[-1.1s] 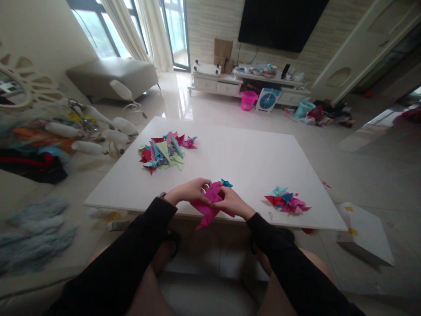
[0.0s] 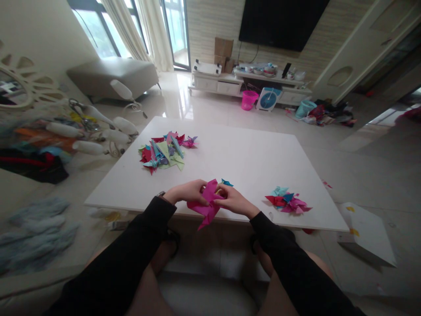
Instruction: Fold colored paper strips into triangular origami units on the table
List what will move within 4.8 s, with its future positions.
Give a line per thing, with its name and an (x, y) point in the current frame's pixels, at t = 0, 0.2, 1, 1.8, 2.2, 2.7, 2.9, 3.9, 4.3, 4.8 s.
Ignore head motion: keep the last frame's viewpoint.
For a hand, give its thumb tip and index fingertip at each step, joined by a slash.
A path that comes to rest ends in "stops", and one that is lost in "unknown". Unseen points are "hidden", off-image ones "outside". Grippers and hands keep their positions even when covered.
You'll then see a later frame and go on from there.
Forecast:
left hand: (211, 206)/(212, 199) (211, 206)/(214, 198) (212, 203)/(218, 192) (211, 200)/(216, 191) (212, 198)/(214, 187) (213, 197)/(214, 188) (213, 197)/(216, 188) (219, 189)/(215, 192) (222, 195)/(218, 199) (219, 197)/(218, 199)
right hand: (213, 202)/(214, 197) (212, 204)/(214, 196) (216, 194)/(214, 193) (214, 196)/(217, 196) (213, 193)/(216, 199) (216, 198)/(211, 200) (213, 199)/(213, 198) (215, 194)/(219, 191) (219, 186)/(223, 188) (222, 184)/(223, 187)

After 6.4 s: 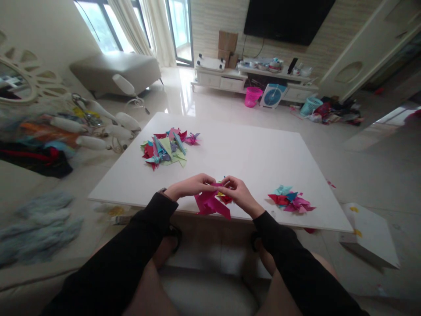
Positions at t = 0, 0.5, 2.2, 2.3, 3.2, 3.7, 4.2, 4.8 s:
magenta paper pinwheel: (211, 201) (212, 201) (251, 155) (251, 155) (263, 156) (270, 156) (275, 159) (275, 159)
left hand: (221, 189)/(216, 196) (221, 191)/(216, 196) (202, 158)/(204, 156) (203, 158)/(206, 156) (210, 164)/(214, 160) (213, 165)/(217, 164) (213, 164)/(214, 165) (208, 163)/(210, 164)
right hand: (218, 187)/(222, 186) (224, 186)/(224, 186) (252, 153)/(251, 156) (251, 154)/(251, 156) unknown

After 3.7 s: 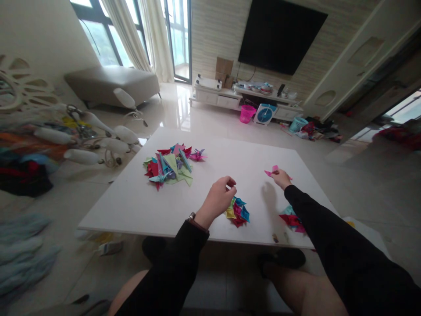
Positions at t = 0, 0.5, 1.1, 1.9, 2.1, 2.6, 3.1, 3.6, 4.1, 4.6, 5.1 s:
light green paper pinwheel: (184, 174) (184, 174) (184, 174) (203, 163) (217, 175) (250, 207) (255, 209) (253, 210) (251, 203) (249, 204) (250, 207)
left hand: (233, 189)/(236, 187) (232, 188)/(234, 189) (229, 187)/(230, 188) (222, 180)/(224, 183) (208, 174)/(210, 175) (242, 198)/(246, 199) (258, 201)/(251, 203) (256, 208)/(248, 204) (255, 202)/(248, 196) (256, 200)/(249, 199) (255, 204)/(247, 203)
right hand: (271, 176)/(271, 175) (195, 188)/(191, 182) (191, 184)/(189, 181) (211, 162)/(206, 162) (229, 171)/(226, 171) (272, 197)/(269, 197) (273, 199)/(268, 204) (272, 200)/(269, 193) (258, 210)/(252, 194) (253, 211)/(248, 200) (255, 206)/(248, 200)

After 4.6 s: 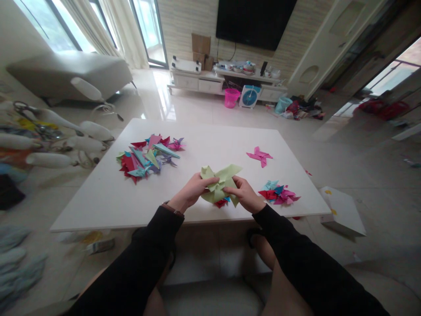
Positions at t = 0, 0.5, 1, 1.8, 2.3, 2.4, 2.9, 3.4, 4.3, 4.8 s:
light green paper pinwheel: (220, 184) (222, 186) (223, 187) (224, 188) (223, 188) (223, 188) (223, 189) (224, 189) (220, 194) (223, 189)
left hand: (223, 179)/(220, 179) (223, 183)/(218, 183) (223, 185)/(220, 185) (223, 194)/(223, 183) (224, 190)/(220, 184) (223, 189)/(220, 183) (224, 189)/(221, 184) (224, 187)/(221, 185) (210, 171)/(208, 175) (210, 176)/(212, 179)
right hand: (223, 190)/(220, 180) (225, 185)/(220, 180) (224, 188)/(219, 183) (223, 191)/(220, 184) (226, 190)/(219, 184) (227, 192)/(219, 185) (222, 189)/(218, 184) (220, 190)/(218, 183) (220, 195)/(218, 189) (224, 189)/(221, 182)

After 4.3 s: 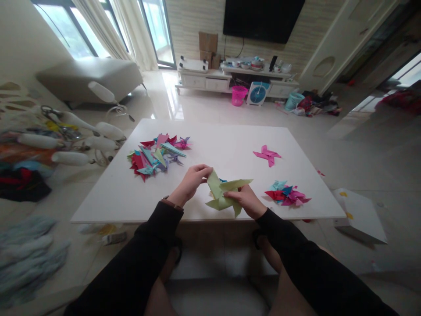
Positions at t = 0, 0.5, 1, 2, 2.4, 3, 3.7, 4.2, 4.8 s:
light green paper pinwheel: (224, 193) (228, 188) (225, 185) (270, 150) (263, 154) (267, 153) stops
left hand: (215, 169)/(213, 174) (214, 175)/(217, 178) (223, 182)/(222, 180) (213, 173)/(213, 170) (213, 170)/(214, 172) (205, 184)/(205, 189) (177, 174)/(170, 167) (173, 174)/(166, 168) (160, 163)/(156, 162)
right hand: (224, 194)/(223, 188) (228, 188)/(226, 181) (230, 185)/(228, 178) (271, 147)/(274, 147) (268, 158)/(271, 156) (234, 207)/(230, 205) (220, 211)/(218, 208) (224, 208)/(223, 206) (223, 207)/(223, 206)

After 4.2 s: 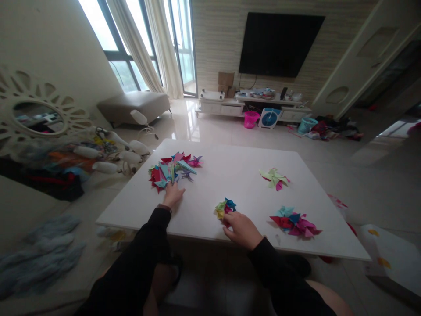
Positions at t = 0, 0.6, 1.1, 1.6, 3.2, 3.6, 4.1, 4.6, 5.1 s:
light green paper airplane: (172, 169) (170, 168) (222, 169) (235, 189) (235, 183) (234, 183) (228, 171) stops
left hand: (183, 189)/(178, 184) (174, 178)/(171, 177) (203, 182)/(202, 183) (218, 195)/(221, 192) unknown
right hand: (225, 228)/(225, 226) (225, 227)/(225, 226) (220, 198)/(221, 194) (229, 187)/(229, 188) (241, 185)/(245, 188) (239, 184)/(243, 187) (231, 170)/(235, 171) (211, 174)/(211, 174) (193, 173)/(192, 173)

